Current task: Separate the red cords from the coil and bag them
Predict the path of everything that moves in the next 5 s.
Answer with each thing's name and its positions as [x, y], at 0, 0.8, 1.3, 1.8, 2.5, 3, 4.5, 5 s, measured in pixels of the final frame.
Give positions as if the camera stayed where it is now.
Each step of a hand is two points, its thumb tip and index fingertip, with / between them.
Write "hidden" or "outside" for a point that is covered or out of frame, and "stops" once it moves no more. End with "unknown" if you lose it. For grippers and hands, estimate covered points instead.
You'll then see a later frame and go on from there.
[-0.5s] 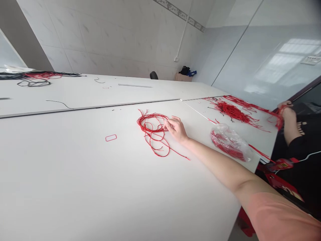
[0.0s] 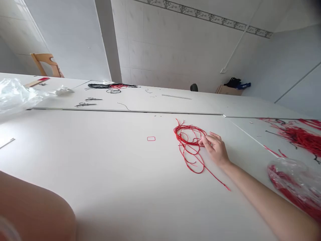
coil of red cords: [190, 139] [199, 140] [200, 140] [198, 139] [206, 139] stops
knotted red cord: hidden hidden hidden hidden [189, 113] [180, 129] [178, 145] [181, 129]
right hand: [203, 138]/[202, 145] [198, 141]/[188, 138] [203, 138]/[196, 138] [192, 140]/[195, 146] [217, 92]/[211, 99] [197, 101]/[195, 107] unknown

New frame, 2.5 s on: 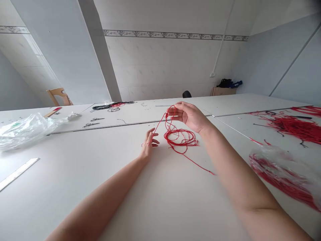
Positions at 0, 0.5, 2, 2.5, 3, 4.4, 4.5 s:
knotted red cord: [166, 120] [162, 134] [165, 147] [164, 134] [102, 148] [125, 145] [125, 145]
left hand: [152, 132]/[156, 129] [162, 135]/[168, 145] [158, 132]/[162, 136] [145, 119]/[151, 120] [92, 101]/[95, 94] [104, 99]/[103, 90] [104, 100]/[103, 92]
right hand: [175, 105]/[174, 109] [170, 111]/[170, 115] unknown

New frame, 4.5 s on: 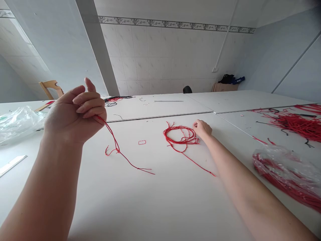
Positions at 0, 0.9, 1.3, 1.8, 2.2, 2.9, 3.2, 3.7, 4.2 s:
coil of red cords: [181, 136] [184, 134] [181, 143] [175, 145] [171, 148] stops
knotted red cord: [115, 144] [116, 144] [121, 149] [125, 148] [119, 149] [120, 147] [125, 142] [118, 147] [123, 149]
knotted red cord: hidden [192, 103] [189, 103] [186, 105] [251, 95] [217, 89] [209, 122] [128, 93] [132, 134]
left hand: [88, 90]/[86, 80] [92, 91]/[88, 81] [122, 103]/[122, 102] [165, 142]/[159, 145] [158, 138]/[152, 141] [132, 113]/[138, 113] [110, 99]/[115, 89] [104, 93]/[124, 100] [125, 105]/[140, 114]
right hand: [196, 126]/[194, 127] [202, 86]/[203, 90] [205, 79]/[202, 86] [203, 78]/[201, 84] [313, 56]/[308, 58] [258, 50]/[253, 62] [224, 64]/[226, 75] [124, 72]/[132, 66] [129, 119]/[132, 117]

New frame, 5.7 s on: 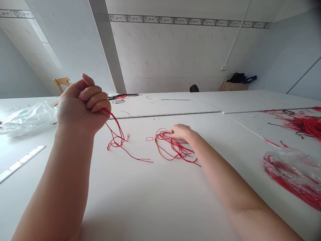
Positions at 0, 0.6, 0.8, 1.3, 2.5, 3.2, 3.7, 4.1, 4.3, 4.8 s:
coil of red cords: [173, 145] [179, 145] stops
knotted red cord: [120, 137] [121, 137] [122, 137] [133, 146] [141, 150] [123, 126] [116, 129] [110, 131] [108, 132] [136, 143]
knotted red cord: [113, 137] [114, 138] [115, 138] [126, 141] [136, 143] [117, 124] [110, 128] [104, 130] [102, 132] hidden
knotted red cord: hidden [166, 132] [178, 113] [190, 110] [169, 108] [143, 84] [105, 91] [112, 95] [120, 102] [144, 119]
left hand: [91, 82]/[74, 66] [94, 83]/[78, 68] [93, 81]/[82, 72] [129, 98]/[126, 98] [147, 105]/[154, 113] [98, 64]/[89, 58] unknown
right hand: [173, 137]/[174, 138] [165, 132]/[166, 133] [189, 98]/[188, 100] [196, 84]/[194, 90] [185, 90]/[181, 92] [176, 92]/[176, 100] [179, 101]/[178, 107] [185, 97]/[184, 100] [183, 97]/[184, 101] [155, 104]/[154, 109]

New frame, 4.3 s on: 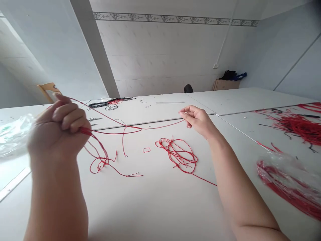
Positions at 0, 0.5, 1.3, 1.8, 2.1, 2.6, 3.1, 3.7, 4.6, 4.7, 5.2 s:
knotted red cord: [104, 159] [135, 166] [142, 170] [143, 172] [143, 172] [128, 148] [127, 153] [127, 153] [128, 154] [129, 154] [131, 156]
knotted red cord: [115, 127] [142, 140] [150, 142] [151, 141] [151, 142] [126, 141] [127, 144] [127, 145] [128, 146] [128, 146] [131, 146]
knotted red cord: hidden hidden hidden hidden hidden hidden [161, 145] [163, 144] [202, 115] [204, 117] [198, 124]
left hand: [68, 103]/[55, 94] [138, 120]/[145, 118] [149, 125]/[159, 121] [151, 124]/[160, 122] [152, 124]/[160, 123] [102, 109]/[101, 102] [108, 111]/[107, 108] [109, 111]/[107, 109] [112, 111]/[108, 109] [112, 111]/[108, 110] [117, 113]/[117, 112]
right hand: [180, 113]/[181, 115] [152, 126]/[152, 130] [149, 134]/[150, 140] [151, 130]/[149, 135] [150, 131]/[148, 138] [172, 132]/[172, 134] [162, 144]/[164, 146] [167, 143]/[167, 145] [216, 99]/[218, 104] [214, 101]/[216, 107] [208, 107]/[212, 115]

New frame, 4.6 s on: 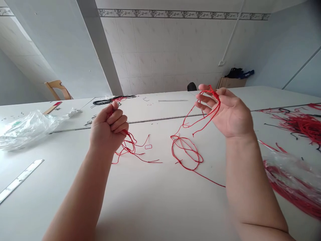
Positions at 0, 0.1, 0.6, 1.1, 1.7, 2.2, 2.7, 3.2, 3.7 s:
knotted red cord: [130, 149] [131, 149] [133, 151] [146, 159] [146, 162] [146, 163] [147, 152] [113, 148] [113, 155]
knotted red cord: [203, 112] [205, 114] [199, 120] [184, 123] [177, 124] [177, 123] [161, 122] [126, 113] [108, 130]
left hand: [115, 107]/[111, 105] [115, 107]/[111, 106] [120, 109]/[120, 108] [154, 123]/[163, 131] [154, 120]/[168, 133] [152, 119]/[167, 131] [135, 112]/[140, 118] [74, 98]/[71, 101] [75, 97]/[73, 95]
right hand: [217, 96]/[219, 101] [215, 99]/[217, 104] [209, 104]/[212, 113] [194, 120]/[196, 127] [191, 108]/[190, 115] [191, 108]/[191, 112] [180, 108]/[182, 114] [176, 119]/[179, 122] [179, 139]/[182, 140]

